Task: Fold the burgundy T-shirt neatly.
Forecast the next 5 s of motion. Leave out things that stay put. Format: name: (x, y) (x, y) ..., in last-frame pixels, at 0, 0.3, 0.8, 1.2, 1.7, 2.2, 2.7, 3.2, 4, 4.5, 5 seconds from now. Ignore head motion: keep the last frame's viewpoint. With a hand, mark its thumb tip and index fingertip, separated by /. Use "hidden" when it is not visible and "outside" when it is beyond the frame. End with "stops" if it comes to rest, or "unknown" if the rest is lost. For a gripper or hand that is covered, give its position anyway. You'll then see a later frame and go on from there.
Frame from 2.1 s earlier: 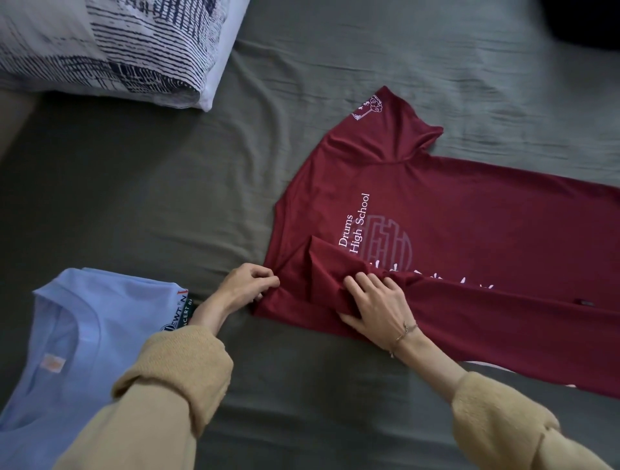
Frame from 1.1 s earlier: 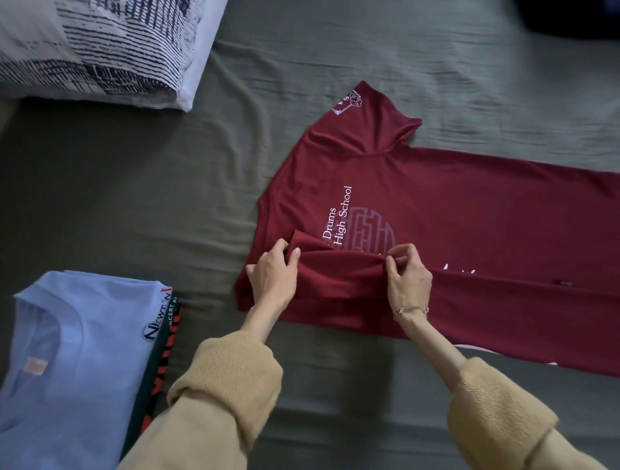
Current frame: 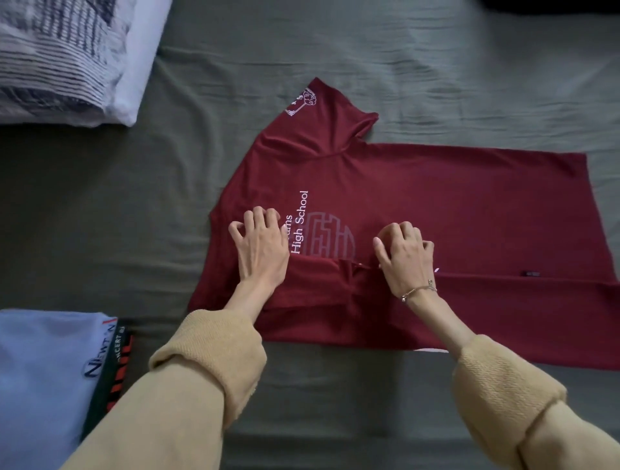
burgundy T-shirt: (402, 252) (402, 252) (392, 253) (402, 258) (398, 270) (405, 271) (404, 273) (405, 273) (407, 274) stops
left hand: (280, 224)/(272, 223) (345, 205)/(355, 184) (370, 170)/(372, 138) (362, 184)/(364, 169) (333, 274)/(347, 265) (367, 263)/(373, 243) (442, 252)/(442, 223) (447, 253)/(436, 221) (257, 247)/(281, 255) (254, 228)/(258, 239) (241, 234)/(244, 248)
right hand: (376, 236)/(384, 236) (472, 213)/(467, 193) (532, 172)/(527, 150) (575, 208)/(562, 211) (607, 272)/(586, 266) (594, 290)/(609, 273) (490, 259)/(498, 217) (525, 264)/(523, 229) (325, 193)/(339, 189) (274, 308)/(260, 287) (307, 297)/(306, 292)

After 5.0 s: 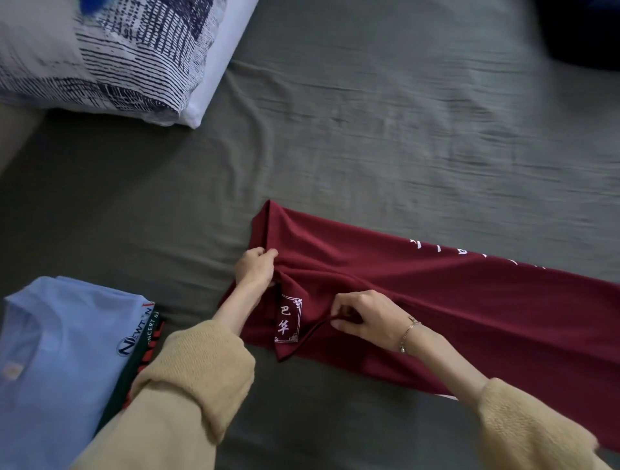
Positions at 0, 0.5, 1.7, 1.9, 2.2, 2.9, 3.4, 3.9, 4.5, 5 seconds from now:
burgundy T-shirt: (436, 318) (430, 317) (438, 320) (443, 320) (436, 321) (438, 319) (438, 319) (436, 319) (412, 314) (360, 301)
left hand: (275, 245)/(276, 259) (277, 253)/(270, 261) (289, 270)/(274, 258) (287, 269)/(273, 260) (293, 265)/(276, 235) (371, 282)/(369, 245) (482, 322)/(459, 273) (493, 327)/(459, 277) (390, 294)/(382, 277) (289, 257)/(311, 260)
right hand: (331, 319)/(330, 314) (355, 246)/(359, 250) (379, 281)/(398, 245) (385, 276)/(403, 251) (364, 284)/(368, 250) (477, 318)/(503, 275) (585, 341)/(598, 302) outside (562, 312)/(573, 318) (325, 266)/(344, 236)

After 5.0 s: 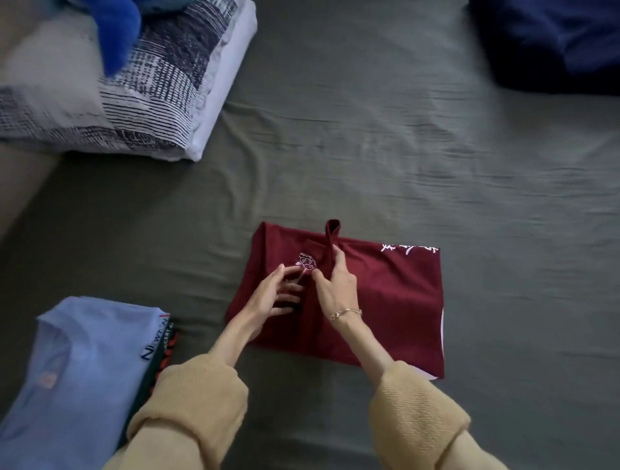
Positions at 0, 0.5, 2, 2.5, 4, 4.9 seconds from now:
burgundy T-shirt: (349, 300) (332, 296) (322, 297) (300, 293) (304, 315) (295, 341)
left hand: (284, 264)/(303, 267) (255, 269)/(258, 259) (323, 259)/(338, 266) (285, 266)/(286, 273) (258, 339)/(269, 334) (277, 309)/(274, 300)
right hand: (315, 270)/(330, 244) (331, 273)/(339, 257) (365, 264)/(369, 254) (278, 281)/(292, 263) (342, 369)/(327, 354) (310, 314)/(310, 307)

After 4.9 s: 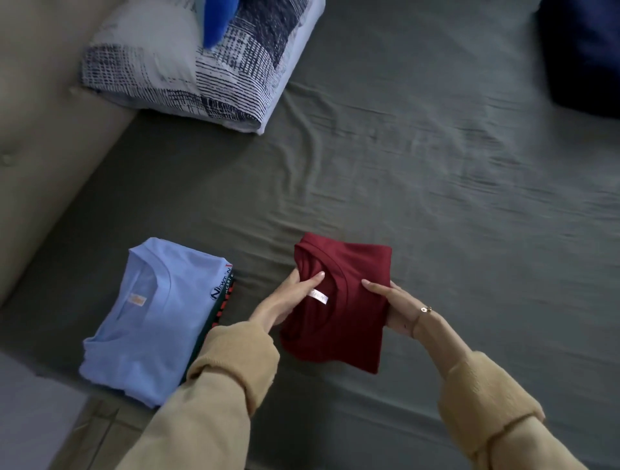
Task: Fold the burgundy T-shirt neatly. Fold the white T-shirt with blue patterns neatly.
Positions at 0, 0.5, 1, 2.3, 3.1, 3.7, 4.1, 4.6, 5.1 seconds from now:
burgundy T-shirt: (341, 302) (144, 324) (103, 318) (122, 313) stops
left hand: (327, 274)/(321, 267) (168, 281)/(166, 272) (106, 279)/(95, 269) (187, 283)/(176, 255) (553, 318)/(535, 287) outside outside outside outside
right hand: (357, 282)/(354, 278) (216, 286)/(209, 282) (165, 301)/(174, 293) (220, 272)/(219, 244) outside outside outside outside outside

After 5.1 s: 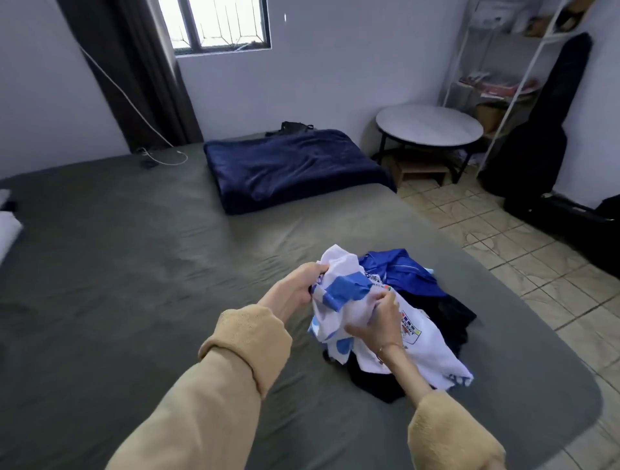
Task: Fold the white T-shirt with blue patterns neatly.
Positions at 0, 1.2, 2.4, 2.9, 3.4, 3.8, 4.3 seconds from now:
white T-shirt with blue patterns: (373, 320) (76, 387) (10, 401) (30, 410) (3, 365) (56, 411) (37, 448)
left hand: (330, 270)/(332, 276) (18, 374)/(50, 333) outside outside outside outside outside
right hand: (343, 328)/(370, 301) (8, 307)/(20, 328) (2, 272)/(7, 286) (17, 327)/(56, 302) (94, 241)/(109, 244) (168, 315)/(161, 312) (147, 374)/(152, 357)

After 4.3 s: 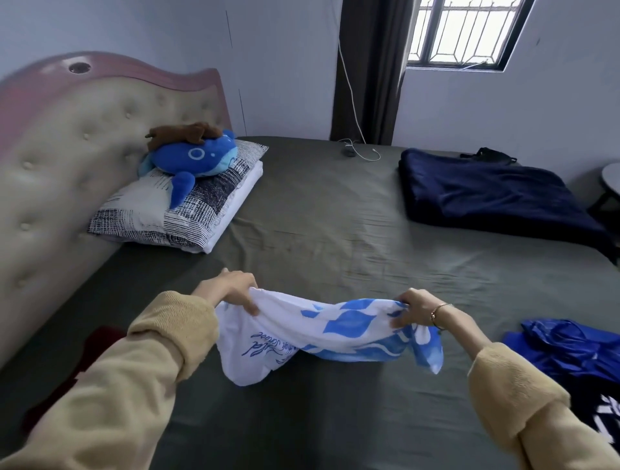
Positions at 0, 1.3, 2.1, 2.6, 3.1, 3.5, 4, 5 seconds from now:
white T-shirt with blue patterns: (320, 331) (330, 279) (312, 314) (323, 368) (339, 314) (338, 330) (337, 334) (344, 289)
left hand: (255, 312)/(243, 302) (253, 193)/(250, 198) (272, 243)/(272, 259) (268, 254)/(262, 261) (284, 220)/(281, 222) (298, 299)/(290, 291) (315, 405)/(313, 374) (310, 265)/(300, 276)
right hand: (392, 324)/(406, 315) (423, 257)/(416, 261) (386, 302)/(391, 314) (379, 294)/(397, 304) (397, 251)/(399, 253) (382, 318)/(383, 317) (395, 411)/(423, 417) (438, 294)/(434, 299)

